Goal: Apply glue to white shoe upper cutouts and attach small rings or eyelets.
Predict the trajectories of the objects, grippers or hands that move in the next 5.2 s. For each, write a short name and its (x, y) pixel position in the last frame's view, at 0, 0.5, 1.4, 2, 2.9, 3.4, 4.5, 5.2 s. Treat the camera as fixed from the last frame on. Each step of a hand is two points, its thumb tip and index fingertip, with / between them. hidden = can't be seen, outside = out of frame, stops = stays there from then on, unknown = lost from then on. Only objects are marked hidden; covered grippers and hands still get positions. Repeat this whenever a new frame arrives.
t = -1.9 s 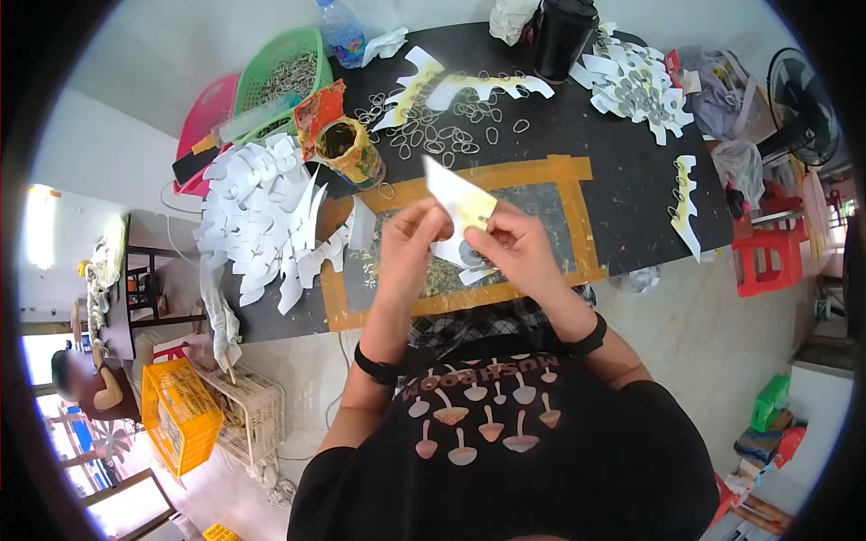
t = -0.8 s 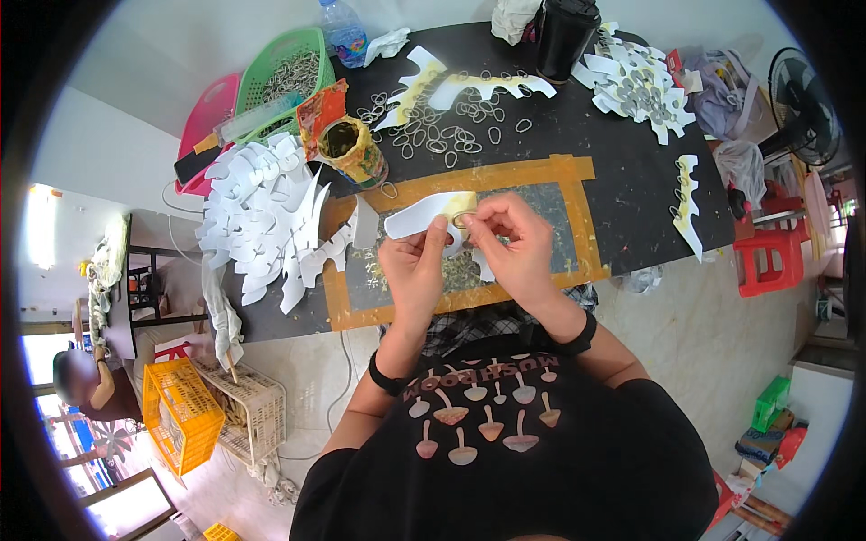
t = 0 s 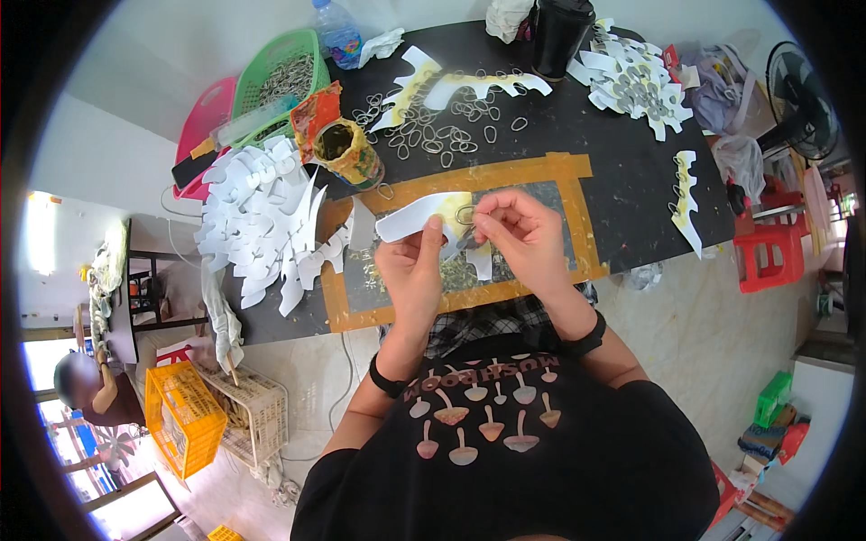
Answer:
white shoe upper cutout with metal rings: (457, 230) (456, 230) (485, 239) stops
left hand: (436, 220)/(435, 210) (436, 222)/(434, 212) (464, 281)/(446, 256) (471, 259)/(474, 247) (469, 261)/(474, 256) (457, 249)/(472, 230) (462, 254)/(472, 230) (460, 251)/(462, 246)
right hand: (479, 222)/(477, 210) (470, 223)/(474, 213) (477, 248)/(477, 243) (488, 258)/(488, 254) (500, 269)/(490, 257) (486, 273)/(477, 231) (489, 271)/(483, 237) (489, 274)/(479, 262)

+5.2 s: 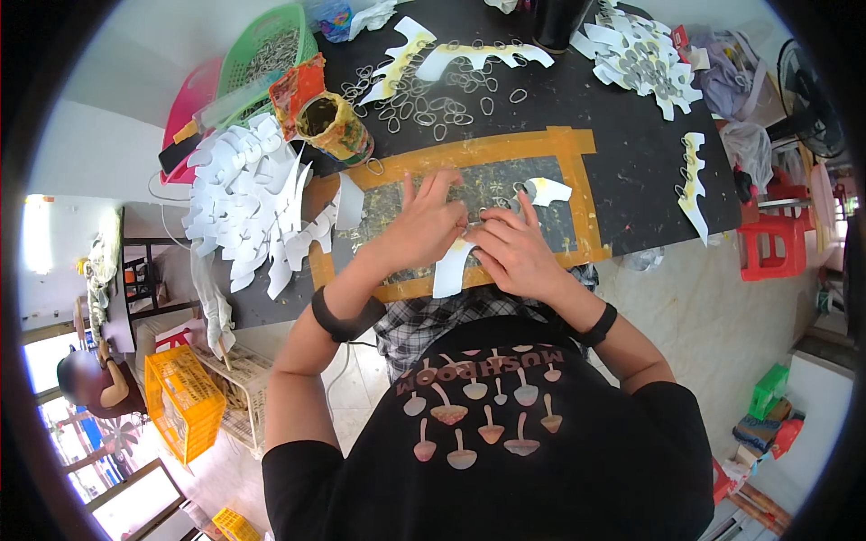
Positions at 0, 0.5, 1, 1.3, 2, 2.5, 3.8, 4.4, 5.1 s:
white shoe upper cutout with metal rings: (484, 220) (485, 219) (483, 220) (485, 219) (483, 221) (484, 223) (481, 243) (464, 260) (473, 282)
left hand: (452, 228)/(454, 223) (450, 235)/(458, 226) (455, 229)/(467, 214) (450, 246)/(453, 236) (442, 246)/(446, 239) (446, 244)/(448, 234) (459, 245)/(444, 230) (400, 233)/(450, 257) (456, 275)/(461, 296)
right hand: (482, 253)/(472, 241) (483, 250)/(473, 232) (482, 251)/(469, 237) (483, 251)/(470, 238) (481, 248)/(468, 229) (479, 248)/(472, 231) (471, 260)/(479, 241) (486, 267)/(487, 270) (458, 234)/(465, 268)

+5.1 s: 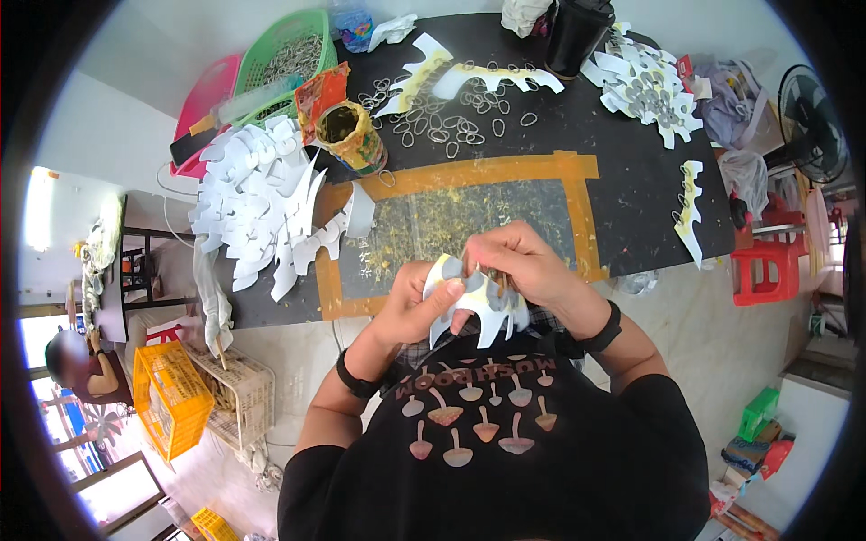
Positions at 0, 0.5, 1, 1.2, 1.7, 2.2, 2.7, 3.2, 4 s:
white shoe upper cutout with metal rings: (479, 295) (468, 282) (481, 280) (486, 224) (639, 106) stops
white shoe upper cutout with metal rings: (687, 211) (687, 211) (687, 211) (687, 211) (687, 211) (687, 211) (687, 211) (687, 211) (670, 226)
left hand: (464, 287)/(467, 307) (415, 251)/(438, 260) (398, 221)/(433, 236) (378, 220)/(424, 236) (385, 228)/(413, 242) (391, 242)/(411, 258) (410, 227)/(429, 243) (409, 230)/(425, 245) (490, 253)/(483, 254)
right hand: (469, 248)/(473, 281) (478, 245)/(474, 267) (473, 234)/(450, 241) (513, 220)/(485, 208) (772, 142)/(753, 109) unknown

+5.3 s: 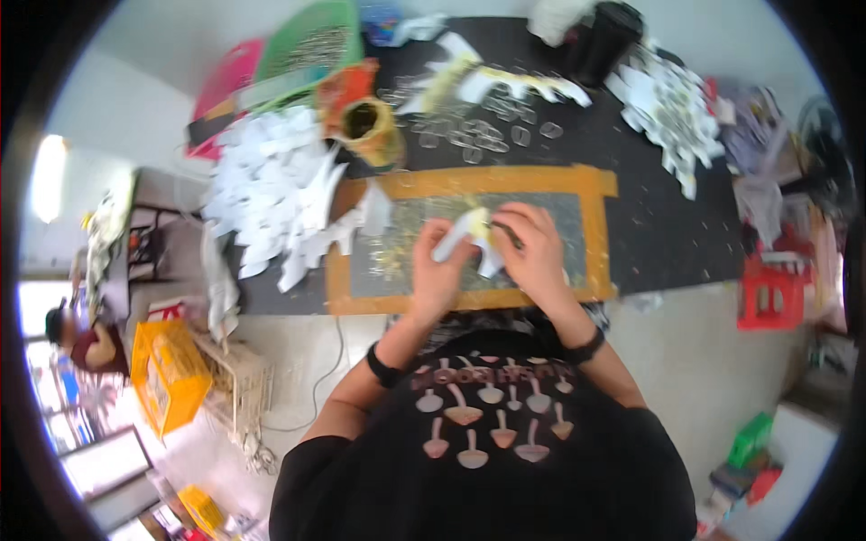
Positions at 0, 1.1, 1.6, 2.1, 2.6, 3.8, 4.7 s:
white shoe upper cutout with metal rings: (482, 237) (541, 252) (530, 253) (527, 250) (527, 232) hidden (525, 266)
left hand: (472, 241)/(462, 235) (506, 257)/(494, 222) (499, 275)/(491, 243) (505, 247)/(503, 224) (513, 237)/(507, 225) (504, 258)/(501, 254) (490, 273)/(491, 271)
right hand: (502, 232)/(501, 219) (545, 231)/(544, 228) (513, 249)/(513, 245) (516, 243)/(519, 238) (517, 236)/(520, 230) (520, 261)/(524, 261) (514, 274)/(510, 270)

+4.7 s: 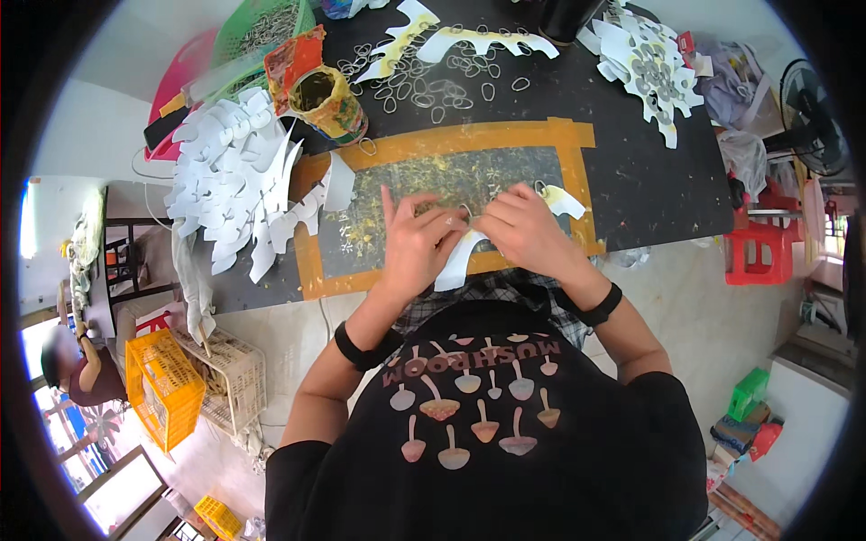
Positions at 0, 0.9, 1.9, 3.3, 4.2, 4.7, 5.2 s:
left hand: (461, 232)/(462, 230) (461, 232)/(467, 226) (457, 221)/(461, 211) (451, 229)/(462, 210) (444, 235)/(450, 222) (450, 240)/(460, 230) (447, 260)/(460, 241)
right hand: (488, 231)/(482, 227) (494, 238)/(488, 227) (482, 242)/(482, 207) (487, 247)/(469, 232) (487, 244)/(475, 222) (479, 236)/(477, 224) (479, 233)/(485, 221)

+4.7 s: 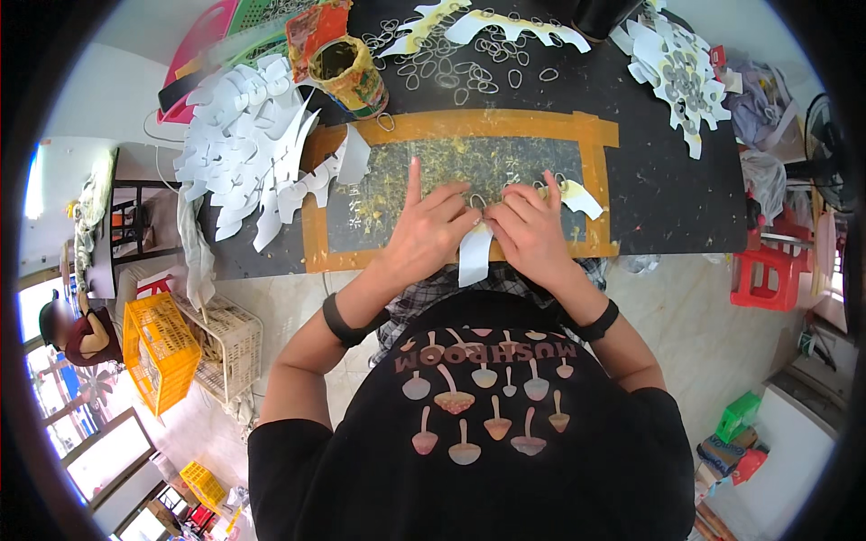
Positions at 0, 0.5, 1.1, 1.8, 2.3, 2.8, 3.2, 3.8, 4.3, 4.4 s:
white shoe upper cutout with metal rings: (509, 210) (507, 213) (498, 214) (504, 229) (499, 221) (495, 189) (505, 213) (486, 207) (482, 197) (479, 194)
left hand: (463, 225)/(473, 216) (457, 245)/(472, 227) (480, 215)/(469, 202) (496, 236)/(490, 220) (483, 220)/(467, 205) (489, 193)/(483, 162) (506, 208)/(512, 194) (490, 196)/(492, 191) (484, 194)/(477, 187) (484, 200)/(478, 192)
right hand: (493, 224)/(491, 212) (493, 221)/(500, 209) (500, 217)/(509, 204) (505, 216)/(512, 207) (498, 196)/(507, 183) (511, 170)/(520, 165) (543, 196)/(503, 172) (505, 201)/(534, 181) (514, 175)/(525, 171) (504, 178)/(519, 173)

